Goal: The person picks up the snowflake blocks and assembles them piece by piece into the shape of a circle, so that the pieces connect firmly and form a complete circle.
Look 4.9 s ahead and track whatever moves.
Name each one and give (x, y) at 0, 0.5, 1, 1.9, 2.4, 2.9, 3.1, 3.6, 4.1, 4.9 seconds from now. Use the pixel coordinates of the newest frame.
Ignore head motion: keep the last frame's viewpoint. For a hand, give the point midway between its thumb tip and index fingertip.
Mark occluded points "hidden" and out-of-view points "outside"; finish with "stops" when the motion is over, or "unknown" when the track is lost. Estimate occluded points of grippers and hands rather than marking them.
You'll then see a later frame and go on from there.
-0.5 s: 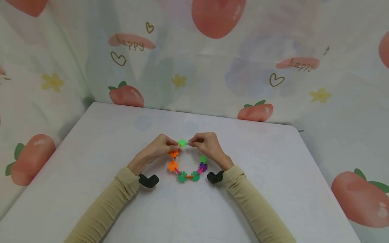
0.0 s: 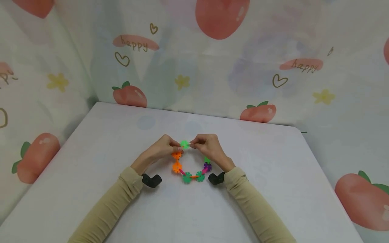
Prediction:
blue snowflake block: hidden hidden (245, 181) (245, 181) (245, 181) (235, 164) (227, 160) (214, 151) (204, 146) (192, 145)
right hand: (198, 145) (195, 145) (217, 150) (247, 172) (251, 179) (240, 165) (234, 160) (220, 150) (211, 144) (199, 142)

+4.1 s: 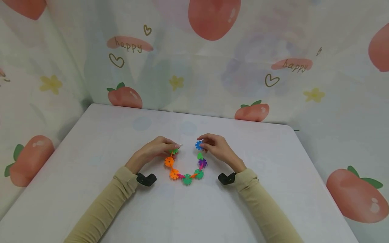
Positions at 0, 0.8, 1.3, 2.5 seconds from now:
blue snowflake block: (199, 145) (188, 144) stops
right hand: (206, 143) (194, 142) (193, 142) (202, 151)

